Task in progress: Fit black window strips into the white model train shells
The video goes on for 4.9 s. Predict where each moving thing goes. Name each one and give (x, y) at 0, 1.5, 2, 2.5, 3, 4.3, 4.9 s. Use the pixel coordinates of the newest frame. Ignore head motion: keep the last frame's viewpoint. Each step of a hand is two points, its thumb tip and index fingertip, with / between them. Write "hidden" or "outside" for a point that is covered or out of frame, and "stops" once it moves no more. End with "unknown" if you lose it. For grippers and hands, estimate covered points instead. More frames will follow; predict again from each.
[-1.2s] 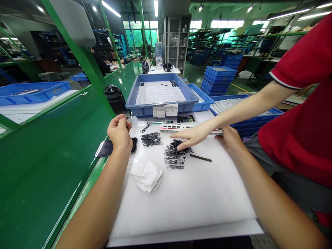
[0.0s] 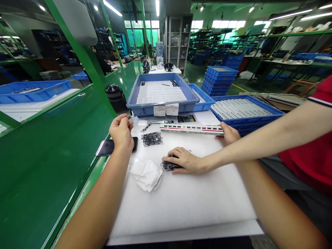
right hand: (171, 174)/(162, 159) (184, 154)/(171, 147) (177, 158)/(165, 152) (177, 152)/(165, 153) (171, 158)/(161, 163) (176, 139)/(174, 138) (169, 165)/(167, 162)

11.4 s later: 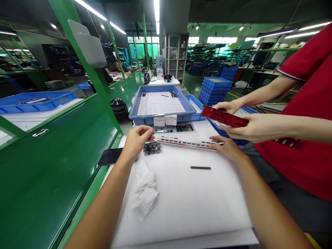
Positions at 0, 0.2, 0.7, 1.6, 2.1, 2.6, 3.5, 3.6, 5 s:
solid dark window strip: (201, 167) (201, 167) (201, 167) (195, 155) (182, 152) (179, 151) stops
black slotted window frame strip: hidden hidden hidden (166, 145) (172, 149) (175, 151) stops
left hand: (155, 129)/(153, 130) (150, 136)/(147, 137) (149, 139)/(147, 140) (159, 147)/(158, 147) (165, 151)/(164, 150) (169, 152)/(167, 152) (170, 153)/(171, 152) (171, 154)/(171, 152) (168, 150)/(167, 150)
right hand: (209, 146)/(209, 139) (207, 147)/(206, 142) (208, 142)/(208, 141) (188, 149)/(189, 149) (183, 146)/(185, 147) (183, 147)/(186, 149) (181, 151)/(185, 151) (181, 151)/(185, 151) (185, 147)/(184, 155)

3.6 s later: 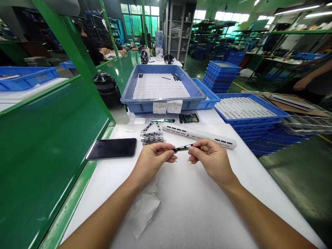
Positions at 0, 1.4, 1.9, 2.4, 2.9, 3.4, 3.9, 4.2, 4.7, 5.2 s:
solid dark window strip: (183, 147) (182, 147) (184, 145) (188, 151) (193, 156) (198, 186) (188, 164) (184, 163) (182, 166) (183, 166)
black slotted window frame strip: (183, 148) (183, 147) (184, 145) (188, 151) (192, 155) (198, 184) (188, 163) (185, 162) (183, 165) (184, 165)
left hand: (175, 150)/(175, 148) (172, 146)/(169, 145) (174, 147)/(172, 142) (176, 154)/(179, 153) (175, 162)/(183, 157) (189, 181)/(200, 181) (187, 165)/(192, 162) (181, 159)/(185, 160) (180, 159)/(176, 169) (184, 158)/(177, 171)
right hand: (189, 147)/(193, 147) (195, 143)/(192, 152) (197, 143)/(194, 151) (205, 150)/(200, 148) (208, 151)/(203, 149) (194, 180)/(192, 198) (187, 166)/(188, 176) (185, 167)/(184, 170) (186, 169)/(189, 178) (183, 170)/(190, 183)

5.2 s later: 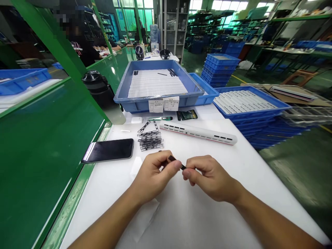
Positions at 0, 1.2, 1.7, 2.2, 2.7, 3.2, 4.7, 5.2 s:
solid dark window strip: (182, 166) (178, 166) (180, 168) (181, 171) (174, 160) (177, 154) (188, 158) (185, 156)
black slotted window frame strip: (182, 166) (178, 166) (180, 168) (181, 171) (174, 160) (177, 154) (188, 158) (185, 156)
left hand: (181, 159)/(174, 173) (177, 156)/(170, 177) (176, 156)/(169, 177) (178, 156)/(173, 177) (162, 144)/(158, 163) (169, 152)/(171, 151) (176, 162)/(176, 168) (176, 162)/(171, 171)
right hand: (181, 171)/(189, 184) (181, 171)/(187, 185) (180, 174)/(186, 189) (183, 166)/(181, 184) (182, 163)/(185, 177) (188, 157)/(188, 164) (193, 159)/(195, 160) (196, 150)/(193, 156)

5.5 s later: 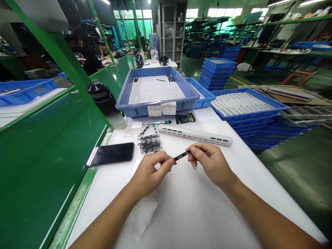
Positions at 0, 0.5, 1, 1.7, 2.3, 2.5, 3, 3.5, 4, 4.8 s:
white model train shell with red stripe: (196, 135) (196, 135) (196, 134) (198, 145) (214, 169) (212, 168) (212, 167) (212, 167) (210, 175) (202, 187)
solid dark window strip: (181, 156) (180, 155) (180, 153) (177, 189) (191, 177) (189, 172) (188, 172) (190, 172) (190, 178) (174, 170)
black slotted window frame strip: (181, 156) (180, 155) (180, 153) (177, 189) (191, 177) (189, 172) (188, 172) hidden hidden hidden
left hand: (173, 160)/(173, 171) (172, 160)/(172, 164) (166, 133)/(168, 124) (170, 145)/(170, 140) (177, 167)/(180, 161) (174, 166)/(180, 161) (174, 167)/(180, 161) (179, 171)/(180, 161) (178, 172)/(174, 154) (169, 163)/(171, 160)
right hand: (190, 147)/(186, 153) (188, 146)/(185, 152) (186, 145)/(184, 151) (183, 182)/(181, 179) (205, 185)/(202, 175) (201, 177)/(198, 170) (198, 174)/(193, 170) (198, 176)/(198, 160) (203, 183)/(195, 177) (184, 180)/(180, 179)

